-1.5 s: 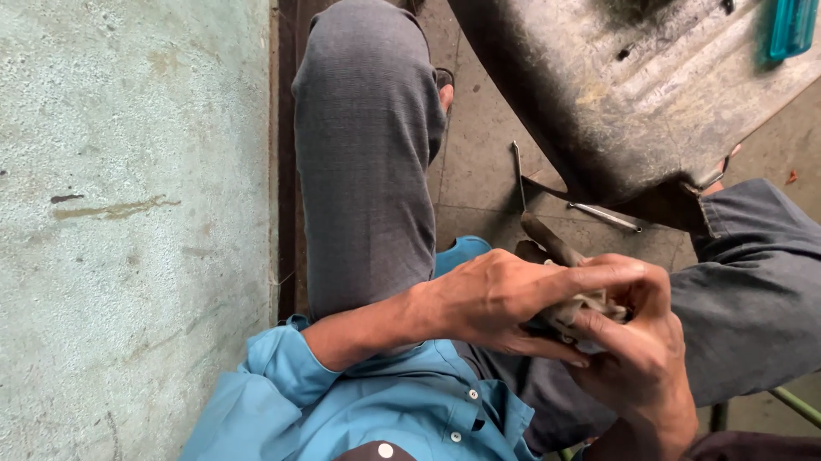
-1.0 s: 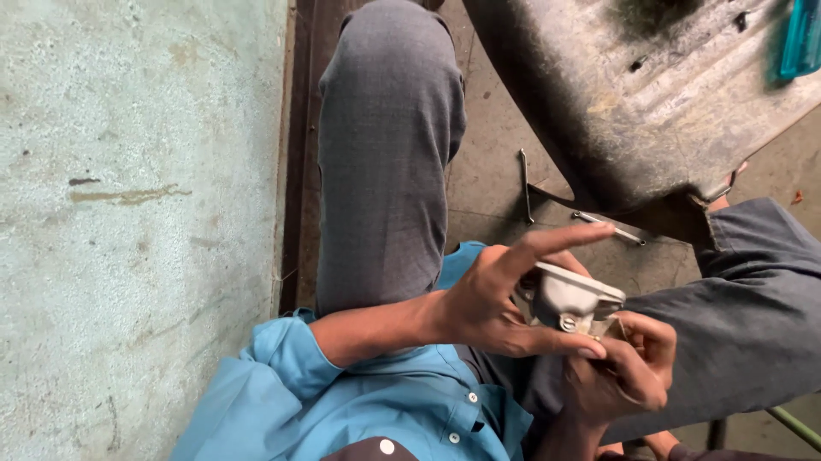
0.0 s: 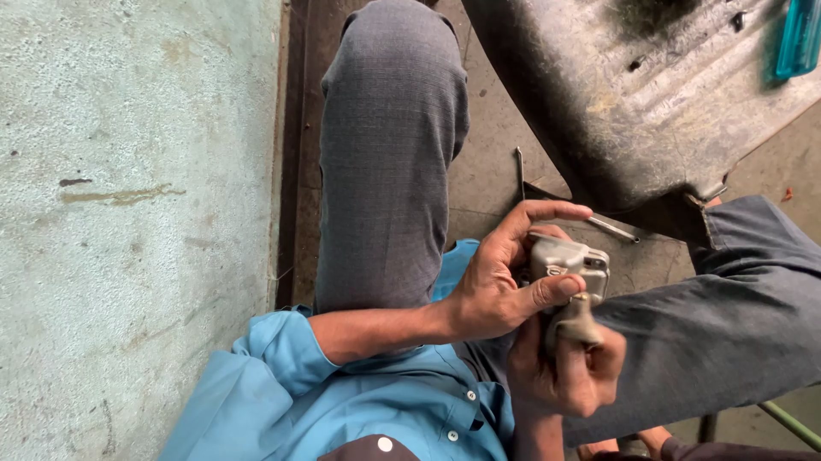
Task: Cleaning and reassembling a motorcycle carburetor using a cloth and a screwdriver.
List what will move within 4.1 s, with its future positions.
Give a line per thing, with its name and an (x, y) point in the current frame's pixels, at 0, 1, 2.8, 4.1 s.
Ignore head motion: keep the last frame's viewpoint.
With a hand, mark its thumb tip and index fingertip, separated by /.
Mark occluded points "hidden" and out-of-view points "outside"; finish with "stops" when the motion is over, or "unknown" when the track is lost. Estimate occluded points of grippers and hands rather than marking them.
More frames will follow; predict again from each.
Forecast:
gray metal carburetor float bowl: (568, 268) (517, 261) (647, 349) outside
dirty beige cloth rag: (575, 325) (538, 325) hidden (730, 350)
left hand: (574, 287)/(576, 222) (513, 217)/(589, 235) (500, 280)/(498, 295) outside
right hand: (535, 304)/(559, 305) (537, 339)/(580, 361) (665, 378)/(675, 307) outside

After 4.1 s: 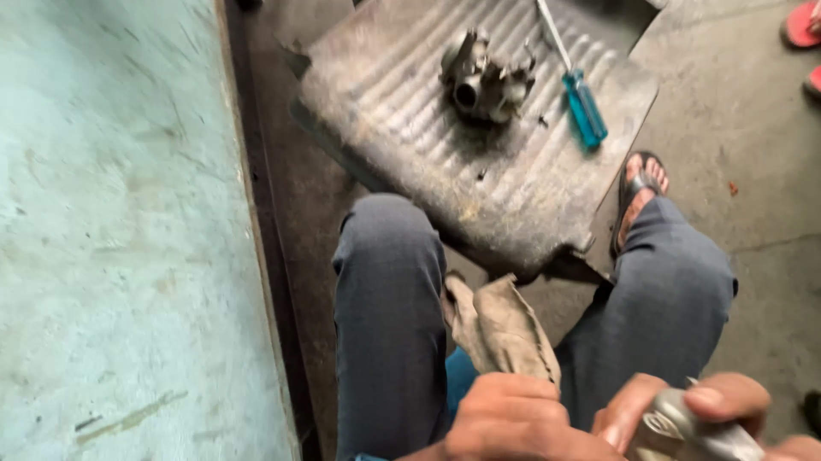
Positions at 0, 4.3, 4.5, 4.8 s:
gray metal carburetor float bowl: (686, 433) hidden (669, 425) (601, 388)
dirty beige cloth rag: (505, 333) hidden (498, 317) (490, 307)

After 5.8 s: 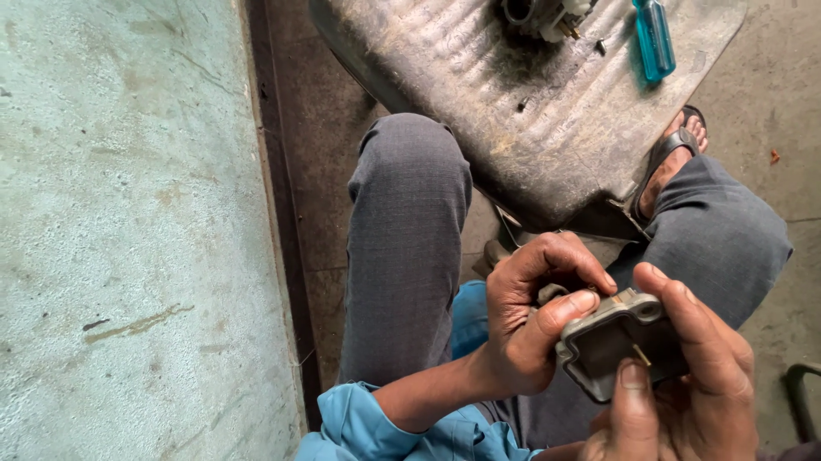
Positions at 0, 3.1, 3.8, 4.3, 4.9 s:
gray metal carburetor float bowl: (620, 343) (513, 264) (500, 238) (515, 244) (530, 251)
dirty beige cloth rag: (549, 296) (587, 284) (581, 352) (564, 317) (544, 274)
left hand: (577, 296)/(596, 293) (465, 304)/(540, 231) (486, 255)/(533, 213) (441, 249)/(546, 225) (534, 324)/(570, 252)
right hand: (639, 351)/(681, 309) (560, 327)/(570, 307) (640, 371)/(606, 369) unknown

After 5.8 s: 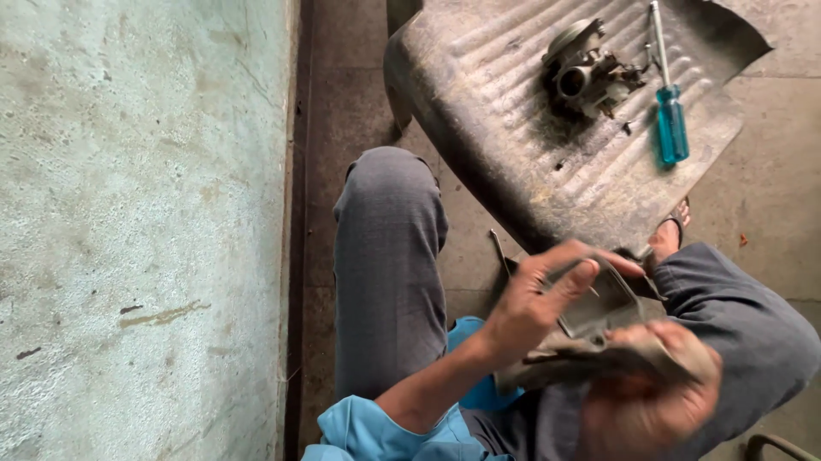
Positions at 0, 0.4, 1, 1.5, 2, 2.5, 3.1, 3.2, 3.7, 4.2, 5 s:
gray metal carburetor float bowl: (600, 300) (608, 314) (572, 293) (609, 335) (615, 342) (573, 296) (557, 298) (561, 302) (454, 269) (513, 257) (714, 238)
dirty beige cloth rag: (603, 356) (647, 339) (635, 369) (663, 314) (658, 328) (556, 350) (611, 320) (639, 325) (504, 50) (527, 54) (527, 54)
left hand: (595, 273)/(620, 279) (654, 373)/(615, 278) (533, 233)/(592, 281) (655, 406)/(656, 280) (640, 419)/(645, 289) (538, 280)/(592, 269) (528, 240)/(618, 249) (519, 244)/(614, 245) (398, 253)/(452, 203) (476, 228)/(506, 197) (597, 149)/(628, 38)
right hand: (677, 374)/(663, 365) (665, 338)/(659, 327) (617, 349)/(625, 340) (669, 323)/(668, 298) (634, 359)/(633, 316) (551, 349)/(564, 348) (614, 319)/(627, 297) (640, 311)/(653, 285) outside (532, 249)/(534, 176) (783, 280)/(694, 197)

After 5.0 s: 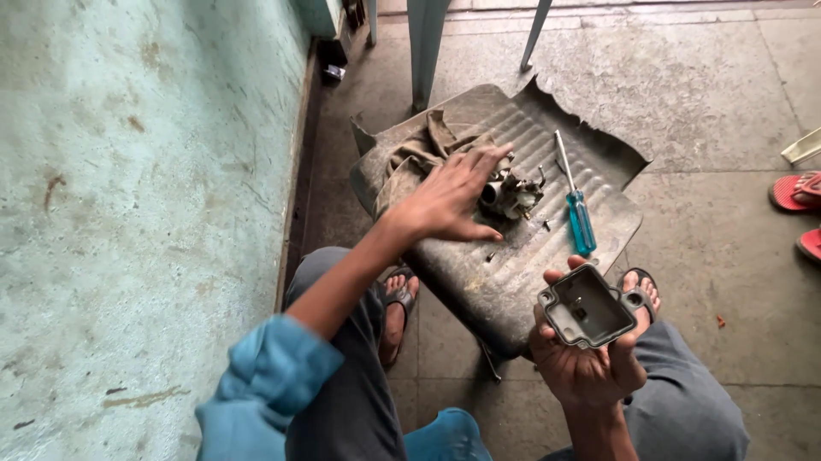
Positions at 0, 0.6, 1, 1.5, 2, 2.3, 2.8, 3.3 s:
gray metal carburetor float bowl: (588, 307) (638, 283) (647, 288) (666, 318) (662, 374) (655, 383) (649, 389) hidden
metal carburetor body: (512, 191) (518, 196) (524, 182) (545, 235) (555, 369) (543, 375) (537, 387) (528, 377)
left hand: (500, 233)/(503, 150) (496, 228)/(519, 155) (506, 225)/(517, 157) (544, 288)/(543, 219) (540, 429)/(548, 349) (518, 446)/(538, 356) (509, 407)/(520, 364) (505, 399)/(514, 359)
right hand: (637, 344)/(575, 272) (686, 310)/(629, 261) (690, 319)/(640, 267) (730, 349)/(644, 287) (708, 416)/(642, 341) (701, 432)/(643, 352) (671, 452)/(650, 372) unknown

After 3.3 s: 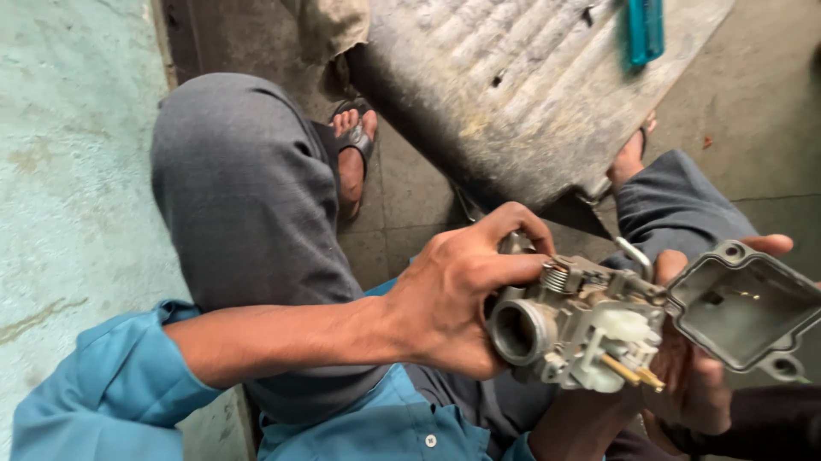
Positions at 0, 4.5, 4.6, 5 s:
metal carburetor body: (581, 321) (561, 381) (565, 385) (564, 387)
left hand: (534, 344)/(554, 288) (505, 381)/(520, 338) (508, 385)/(513, 341) (497, 388)/(507, 346)

